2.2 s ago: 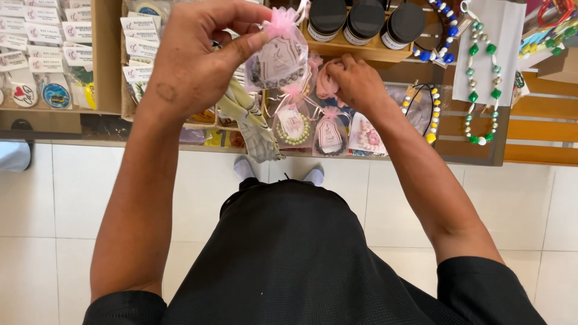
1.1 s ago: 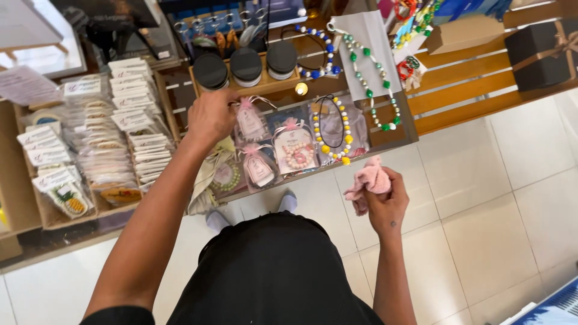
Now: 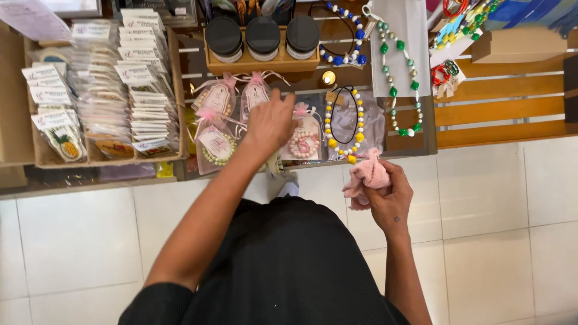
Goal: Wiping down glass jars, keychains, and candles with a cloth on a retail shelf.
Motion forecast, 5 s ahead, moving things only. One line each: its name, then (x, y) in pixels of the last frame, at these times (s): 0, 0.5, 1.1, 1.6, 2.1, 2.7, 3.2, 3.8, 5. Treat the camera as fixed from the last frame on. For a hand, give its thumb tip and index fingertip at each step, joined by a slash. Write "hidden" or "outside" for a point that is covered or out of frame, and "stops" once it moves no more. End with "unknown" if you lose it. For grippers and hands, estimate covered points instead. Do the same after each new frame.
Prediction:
pink cloth: (366, 178) (350, 152) (305, 149) (313, 146) (336, 136) (305, 126) (301, 89) (375, 153) (353, 113)
pale yellow-green cloth: (273, 165) (274, 162) (264, 140) (250, 141) (247, 146) (207, 144) (177, 158) (258, 162) (267, 161)
pink organza pouch with pink bead bracelet: (304, 136) (306, 120) (300, 94) (278, 99) (281, 112) (244, 124) (224, 143) (301, 132) (302, 134)
left hand: (298, 120)/(286, 105) (294, 113)/(292, 108) (266, 81)/(265, 73) (244, 83)/(240, 76) (253, 94)/(253, 87) (205, 107)/(199, 101) (180, 126)/(169, 121) (292, 112)/(288, 107) (278, 103)/(266, 79)
right hand: (364, 179)/(378, 162) (348, 157)/(358, 137) (311, 162)/(299, 146) (302, 157)/(294, 138) (340, 138)/(336, 127) (304, 146)/(293, 127) (299, 104)/(293, 93) (389, 150)/(384, 141) (370, 115)/(356, 102)

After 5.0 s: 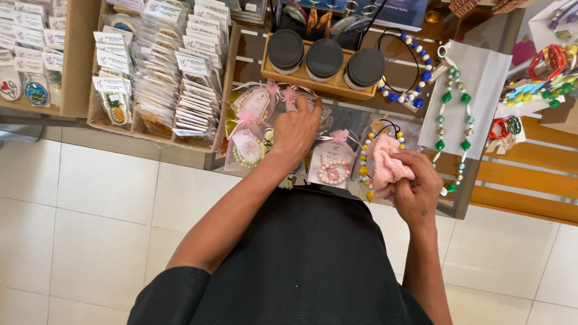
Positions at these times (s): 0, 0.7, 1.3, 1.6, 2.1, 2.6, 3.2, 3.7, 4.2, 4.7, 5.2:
pink cloth: (388, 164) (385, 168) (384, 171) (379, 167) (378, 169) (510, 228) (362, 202) (338, 199) (344, 164) (340, 162) (357, 164)
pale yellow-green cloth: (289, 178) (292, 178) (224, 186) (228, 184) (236, 181) (245, 177) (320, 230) (318, 173) (318, 165) (287, 145) (111, 316)
left hand: (318, 125)/(313, 98) (302, 129)/(309, 119) (286, 171)/(283, 148) (276, 182)/(282, 159) (282, 184)/(285, 174) (264, 169)/(271, 158) (351, 229)/(367, 222) (343, 184)/(334, 135) (297, 130)/(310, 129) (264, 121)/(288, 118) (108, 323)/(129, 292)
right hand: (404, 172)/(395, 155) (400, 178)/(391, 160) (399, 178)/(393, 163) (396, 176)/(388, 159) (396, 179)/(388, 160) (464, 193)/(456, 185) (386, 206)/(370, 193) (327, 195)/(324, 170) (367, 151)/(336, 140) (361, 167)/(351, 137) (385, 160)/(368, 139)

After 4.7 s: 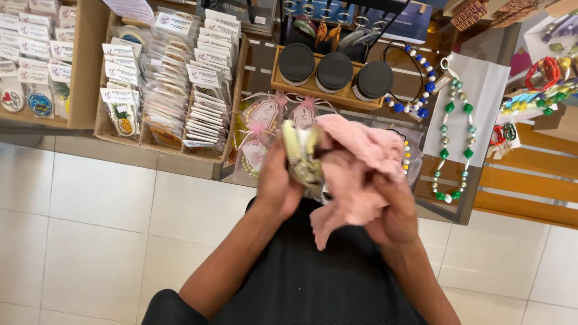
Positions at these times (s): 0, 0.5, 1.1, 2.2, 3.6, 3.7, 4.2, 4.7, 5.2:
pink cloth: (357, 172) (372, 173) (378, 165) (357, 172) (360, 121) (367, 113) (367, 132) (379, 126) (379, 124)
pale yellow-green cloth: (303, 155) outside (183, 270) hidden hidden hidden hidden hidden hidden
black-lidded scented candle jar: (296, 64) (296, 64) (296, 64) (304, 67) (339, 122) (337, 132) (344, 144) (353, 146) (358, 147)
left hand: (280, 132)/(304, 128) outside/(151, 307) (182, 278)/(178, 276) (310, 100)/(298, 25) (355, 138)/(352, 70) (352, 144)/(343, 61) (362, 171)/(366, 74) (377, 183)/(345, 79) (358, 177)/(347, 114)
right hand: (379, 177)/(366, 147) (400, 169)/(382, 148) (405, 161)/(386, 141) (393, 158)/(363, 139) (384, 140)/(366, 99) (371, 159)/(374, 99) (346, 155)/(364, 122) (348, 168)/(377, 120) (347, 153)/(380, 115)

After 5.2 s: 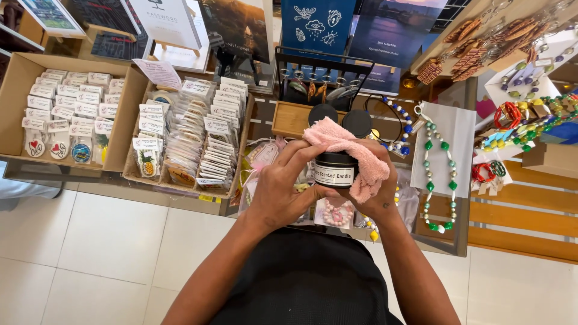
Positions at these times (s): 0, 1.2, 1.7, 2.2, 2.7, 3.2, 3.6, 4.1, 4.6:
pink cloth: (354, 153) (352, 150) (339, 155) (328, 169) (325, 172) (327, 174) (330, 165) (328, 160) (339, 162)
pale yellow-green cloth: hidden hidden hidden hidden (300, 196) (301, 200) (309, 205) (308, 199) (320, 215)
black-lidded scented candle jar: (334, 169) (332, 158) (320, 163) (314, 172) (315, 177) (314, 180) (320, 173) (314, 176) (320, 172)
left hand: (337, 194)/(324, 144) (333, 179)/(315, 134) (308, 163)/(303, 146) (321, 172)/(313, 150) (322, 180)/(308, 155) (324, 186)/(314, 154) (324, 175)/(318, 154) (305, 159)/(309, 151) (326, 177)/(315, 162)
right hand: (331, 179)/(353, 146) (352, 156)/(344, 133) (342, 172)/(337, 145) (341, 164)/(331, 147) (331, 165)/(324, 152) (328, 168)/(323, 151) (340, 167)/(332, 151) (315, 193)/(323, 161) (334, 181)/(331, 161)

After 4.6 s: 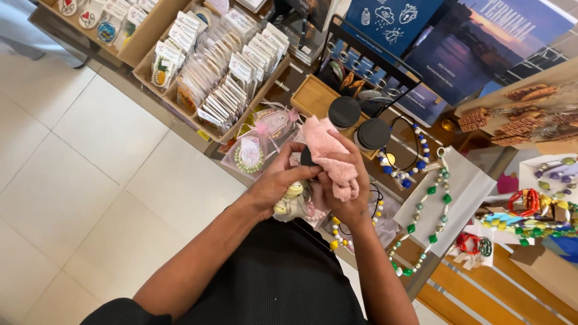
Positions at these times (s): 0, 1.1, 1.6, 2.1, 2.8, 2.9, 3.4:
pink cloth: (331, 157) (318, 121) (310, 108) (311, 109) (303, 106) (301, 103) (317, 86)
pale yellow-green cloth: (289, 199) (252, 121) hidden hidden hidden hidden hidden
black-lidded scented candle jar: (310, 159) (290, 111) (281, 93) (284, 98) (278, 99) (279, 94) (301, 81)
left hand: (312, 166)/(312, 148) (275, 130)/(280, 87) (277, 113)/(273, 68) (276, 116)/(276, 72) (264, 118)/(271, 68) (276, 114)/(276, 70) (298, 97)/(303, 68)
right hand: (317, 173)/(324, 152) (312, 121)/(322, 106) (299, 106)/(309, 93) (299, 114)/(314, 100) (285, 119)/(302, 101) (282, 109)/(301, 92) (305, 96)/(319, 57)

